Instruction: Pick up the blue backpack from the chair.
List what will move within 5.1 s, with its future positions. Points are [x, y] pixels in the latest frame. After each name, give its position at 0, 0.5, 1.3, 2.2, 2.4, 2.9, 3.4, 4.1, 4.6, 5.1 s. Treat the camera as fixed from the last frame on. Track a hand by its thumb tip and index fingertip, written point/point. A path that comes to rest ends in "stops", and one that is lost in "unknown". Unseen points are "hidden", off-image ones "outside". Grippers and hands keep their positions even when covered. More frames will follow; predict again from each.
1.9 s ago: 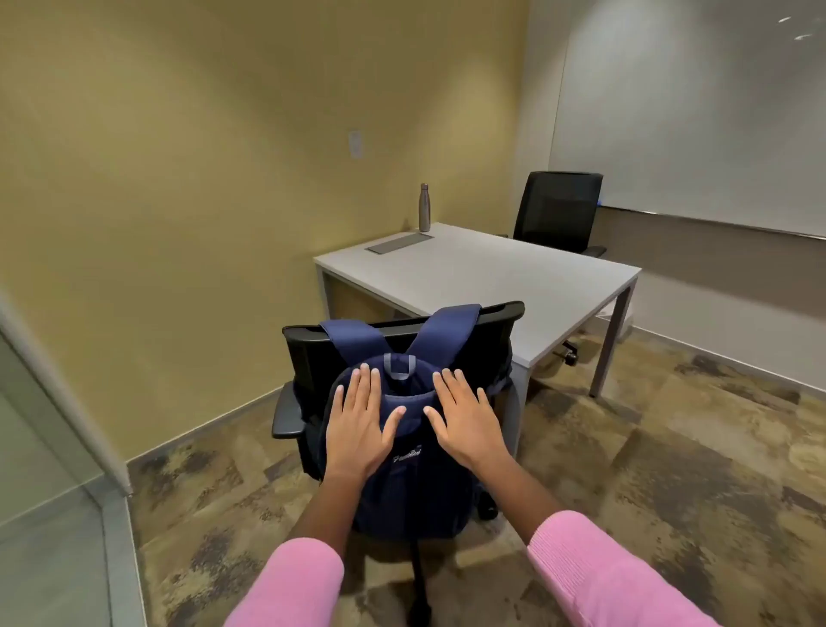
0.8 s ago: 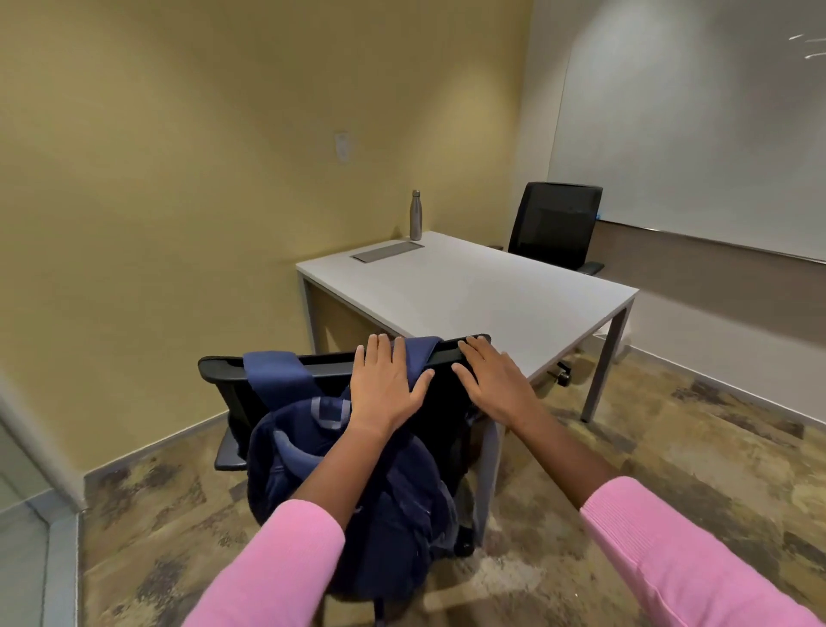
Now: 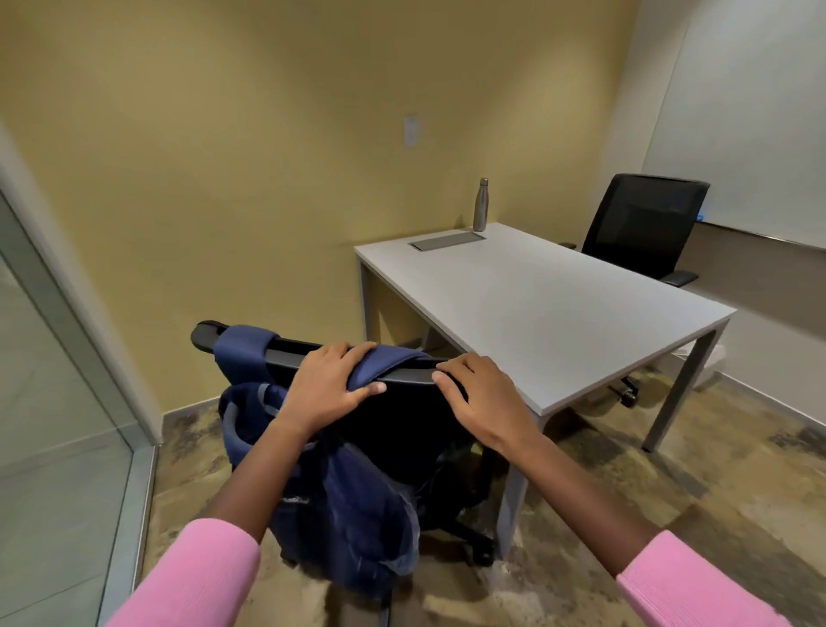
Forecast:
blue backpack: [323, 481] [301, 469] [307, 461] [275, 485] [249, 500] [268, 508] [290, 518] [300, 508] [286, 506] [252, 483]
left hand: [394, 377]/[371, 341] [366, 344]/[331, 356] [373, 360]/[343, 343] [356, 407]/[346, 355] [343, 429]/[333, 365] [200, 507]/[250, 446] [285, 480]/[301, 451] [290, 365]/[305, 337] [262, 337]/[272, 344] [173, 342]/[206, 357]
right hand: [439, 370]/[436, 366] [386, 340]/[376, 360] [403, 333]/[411, 356] [360, 436]/[374, 371] [349, 436]/[342, 380] [399, 434]/[380, 376] [320, 509]/[376, 423] [367, 473]/[375, 463] [352, 467]/[357, 452] [299, 418]/[292, 410]

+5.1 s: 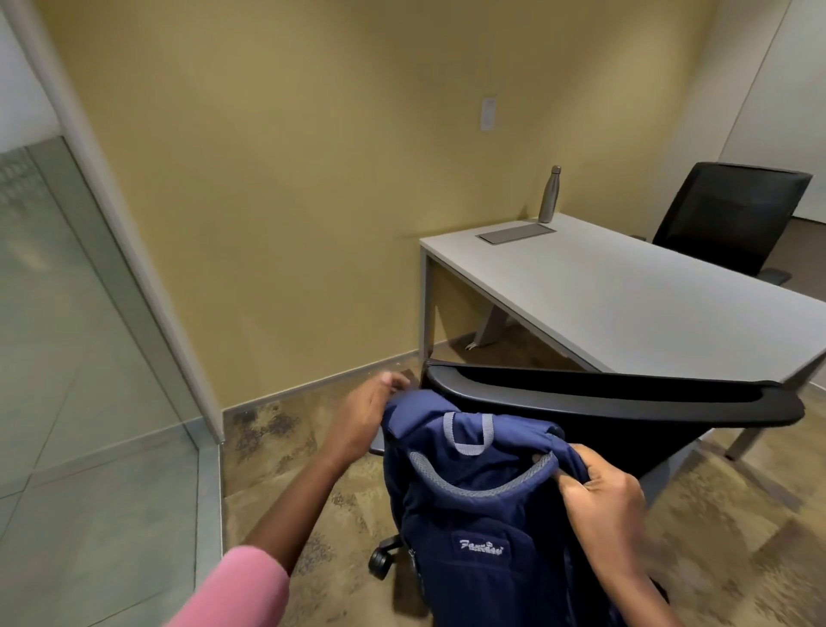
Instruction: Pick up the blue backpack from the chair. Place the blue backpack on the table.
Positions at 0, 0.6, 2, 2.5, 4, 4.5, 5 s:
blue backpack: [488, 543] [341, 488] [268, 283] [307, 237] [445, 165] [457, 171] [457, 179]
left hand: [389, 373]/[415, 389] [270, 416]/[269, 409] [175, 186]/[175, 192] [243, 170]/[249, 180] [418, 132]/[424, 140] [431, 141]/[433, 148] [432, 155]/[432, 158]
right hand: [553, 470]/[547, 461] [398, 412]/[399, 412] [327, 255]/[344, 251] [359, 210]/[367, 209] [484, 139]/[492, 139] [487, 148]/[489, 151] [485, 158]/[487, 162]

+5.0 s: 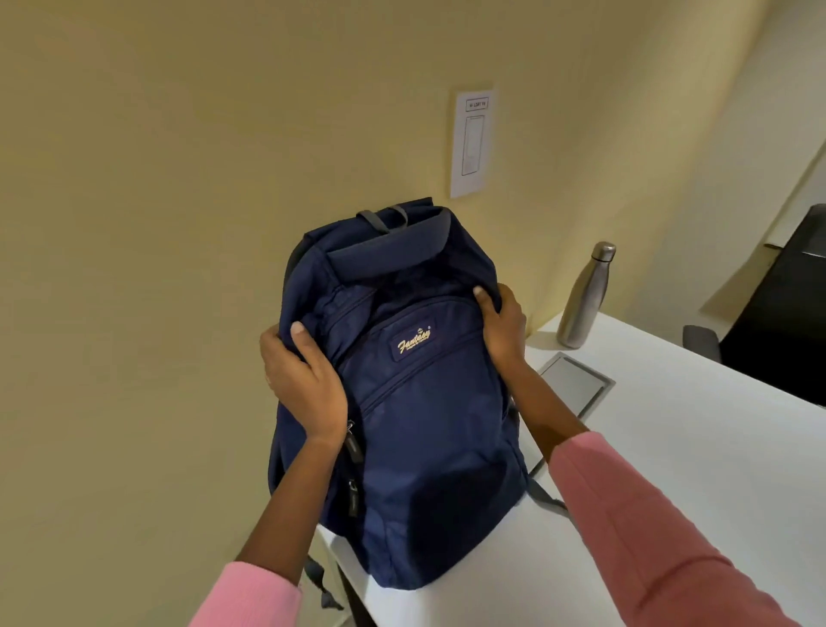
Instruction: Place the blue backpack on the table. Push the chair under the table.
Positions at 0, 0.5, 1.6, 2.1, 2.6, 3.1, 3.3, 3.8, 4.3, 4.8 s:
blue backpack: [403, 392] [395, 383] [406, 374] stops
left hand: [292, 327]/[298, 328] [475, 580]/[437, 490] [408, 611]/[392, 531] outside outside unknown
right hand: [478, 287]/[480, 288] [477, 454]/[507, 428] [448, 522]/[479, 490] outside outside unknown

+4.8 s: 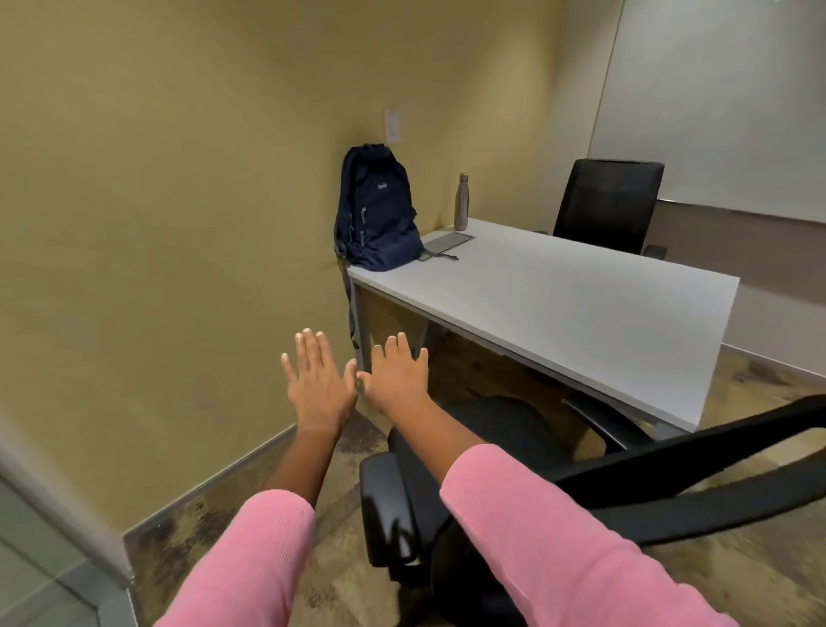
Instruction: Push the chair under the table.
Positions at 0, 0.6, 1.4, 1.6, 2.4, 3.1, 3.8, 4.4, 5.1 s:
black office chair: [542, 517] [542, 517] [547, 511] [547, 509] [509, 460] [495, 429] [479, 396] [453, 394] [446, 366]
left hand: [348, 358]/[313, 330] [591, 350]/[535, 319] [680, 448]/[617, 456] [675, 438]/[614, 448] [523, 356]/[504, 377] [494, 311]/[470, 341] [463, 276]/[442, 303] [394, 264]/[380, 287] [387, 242]/[383, 259]
right hand: [363, 368]/[380, 340] [612, 355]/[609, 326] [782, 433]/[738, 434] [792, 431]/[728, 423] [633, 359]/[614, 363] [574, 313]/[575, 331] [534, 284]/[534, 299] [460, 282]/[462, 306] [440, 256]/[443, 278]

